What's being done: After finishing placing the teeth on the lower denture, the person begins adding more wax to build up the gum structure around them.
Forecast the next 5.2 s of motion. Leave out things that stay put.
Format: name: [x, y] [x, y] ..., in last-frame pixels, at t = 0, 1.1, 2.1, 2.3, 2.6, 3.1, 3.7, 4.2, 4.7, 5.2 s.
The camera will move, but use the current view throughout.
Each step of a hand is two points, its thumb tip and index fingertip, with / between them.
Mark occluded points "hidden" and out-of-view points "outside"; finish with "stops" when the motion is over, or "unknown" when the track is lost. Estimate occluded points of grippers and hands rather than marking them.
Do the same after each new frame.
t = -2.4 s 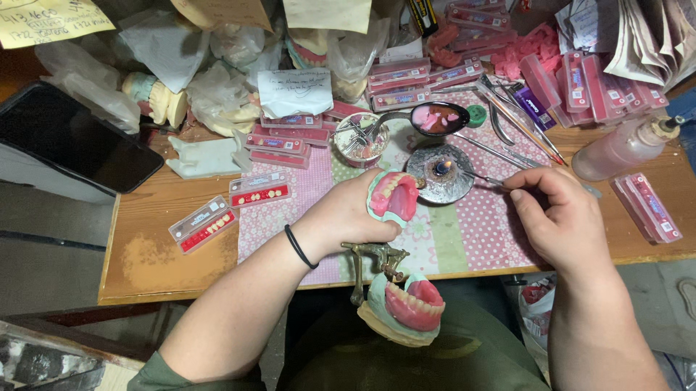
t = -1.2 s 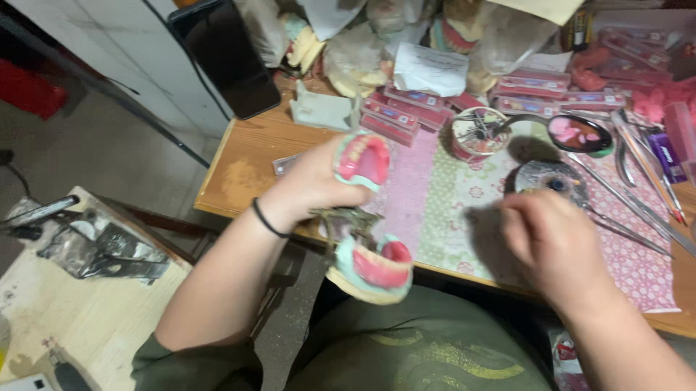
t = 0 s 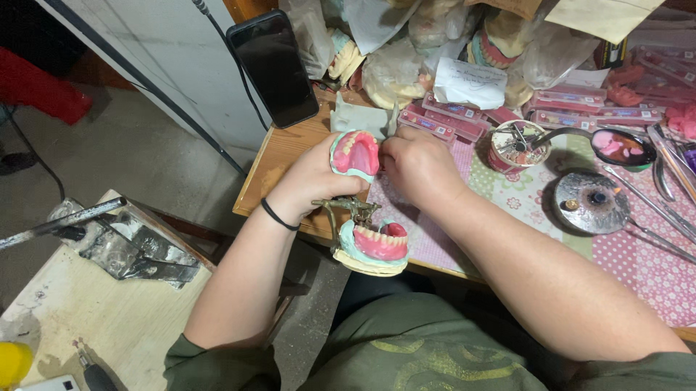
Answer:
metal articulator with denture casts: [362, 206] [362, 207] [484, 265] [483, 264] [473, 268] stops
small artificial tooth: hidden hidden [586, 239] [581, 237] [559, 222] [531, 226] stops
left hand: [367, 186]/[363, 143] [366, 187]/[362, 144] [516, 259]/[544, 230] [515, 259]/[541, 226] [513, 257]/[540, 226] [515, 255]/[523, 232] [514, 254]/[526, 225] stops
right hand: [388, 159]/[387, 156] [407, 169]/[410, 159] [591, 248]/[601, 238] [582, 243]/[595, 231] [562, 226]/[573, 217] [532, 231]/[539, 221] [525, 234]/[531, 223] stops

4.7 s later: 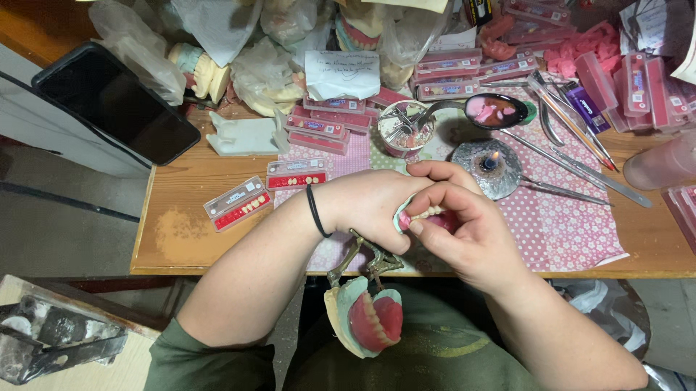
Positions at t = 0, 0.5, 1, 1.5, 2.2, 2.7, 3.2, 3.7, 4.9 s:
metal articulator with denture casts: [376, 272] [375, 269] [376, 269] [377, 271] [378, 270] [379, 265] [391, 200] [416, 231] [430, 233]
left hand: [410, 248]/[412, 215] [411, 248]/[417, 214] [410, 246]/[414, 213] [410, 245]/[418, 213] [411, 244]/[417, 212] [414, 250]/[436, 211] [408, 181]/[397, 101] [389, 188]/[438, 164] [378, 209]/[427, 160]
right hand: [409, 226]/[408, 212] [412, 224]/[411, 211] [414, 224]/[413, 212] [414, 223]/[414, 215] [415, 221]/[414, 212] [422, 224]/[429, 170] [398, 302]/[463, 198] [412, 302]/[477, 169] [429, 295]/[449, 183]

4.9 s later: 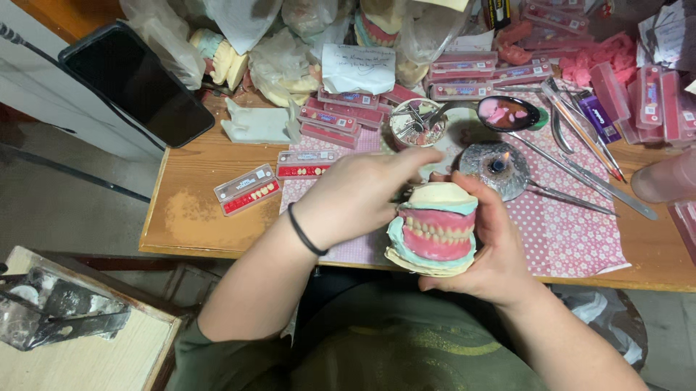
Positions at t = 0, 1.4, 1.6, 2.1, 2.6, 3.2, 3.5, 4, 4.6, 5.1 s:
left hand: [385, 203]/[437, 156] [411, 218]/[433, 174] [410, 219]/[434, 174] [409, 219]/[434, 174] [405, 210]/[435, 175] [407, 211]/[432, 177] stops

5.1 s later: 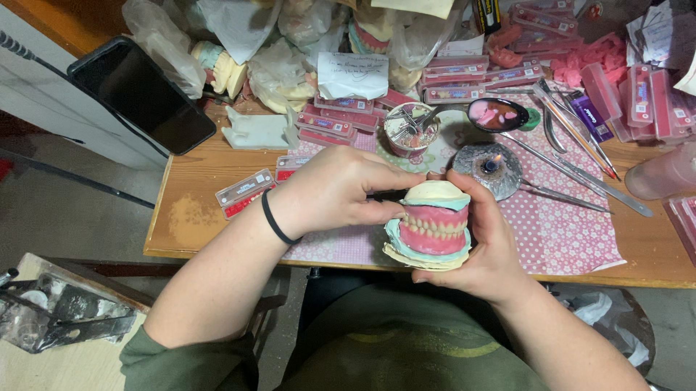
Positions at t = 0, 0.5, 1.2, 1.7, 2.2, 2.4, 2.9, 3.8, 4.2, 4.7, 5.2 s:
metal articulator with denture casts: [432, 225] [436, 217] [401, 223] [399, 186] [384, 187] [397, 180] [406, 171] [396, 181] stops
double-ended metal wax spatula: [565, 199] [565, 199] [565, 199] [565, 199] [565, 199] [565, 199] [565, 199] [565, 197] [578, 208] [575, 179] [583, 155]
left hand: [402, 213]/[425, 180] [392, 204]/[428, 173] [369, 248]/[416, 176] [367, 245]/[354, 188] [410, 238]/[334, 156] [424, 225]/[352, 152] [440, 223]/[357, 143] [422, 235]/[368, 153] stops
right hand: [421, 281]/[452, 178] [428, 276]/[465, 178] [401, 267]/[425, 179] [381, 235]/[434, 169] [408, 260]/[427, 183] [428, 258]/[443, 179] [435, 253]/[451, 176] [575, 204]/[565, 207] [553, 197]/[570, 192] [578, 173]/[552, 166] [595, 148]/[580, 146]

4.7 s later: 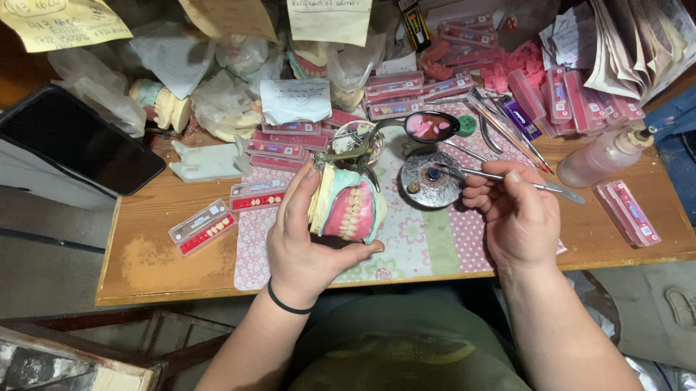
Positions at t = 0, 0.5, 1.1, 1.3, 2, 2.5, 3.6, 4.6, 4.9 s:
double-ended metal wax spatula: [507, 179] [508, 157] [499, 161] [507, 181] [444, 205] [444, 201] [496, 149] [436, 210] [442, 208]
left hand: [379, 247]/[312, 176] [380, 249]/[313, 178] [382, 252]/[317, 183] [385, 255]/[321, 185] [390, 253]/[332, 188] [388, 256]/[331, 186] [389, 255]/[324, 187] stops
right hand: [508, 174]/[487, 169] [516, 151]/[505, 150] [518, 159]/[507, 159] [512, 174]/[498, 172] [465, 203]/[452, 198] [463, 201]/[451, 195] [507, 140]/[496, 141] [460, 210]/[444, 204] [463, 209]/[445, 201]

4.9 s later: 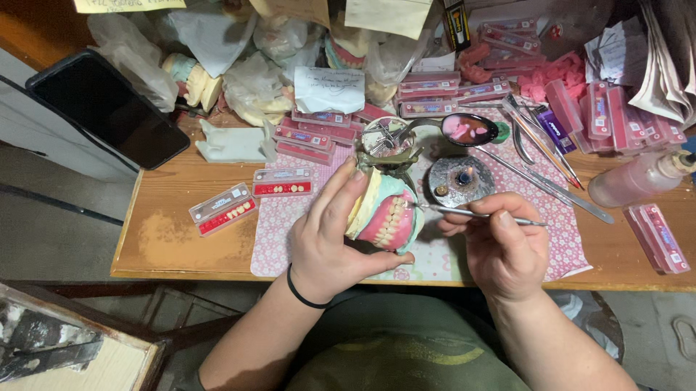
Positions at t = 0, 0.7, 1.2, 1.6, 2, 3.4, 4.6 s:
double-ended metal wax spatula: [478, 215] [529, 171] [530, 175] [475, 211] [470, 228] [487, 222] [472, 219]
right hand: [497, 218]/[478, 208] [553, 172]/[534, 167] [556, 173]/[539, 172] [496, 217]/[477, 207] [493, 234]/[473, 226] [505, 228]/[489, 219] [494, 220]/[475, 213]

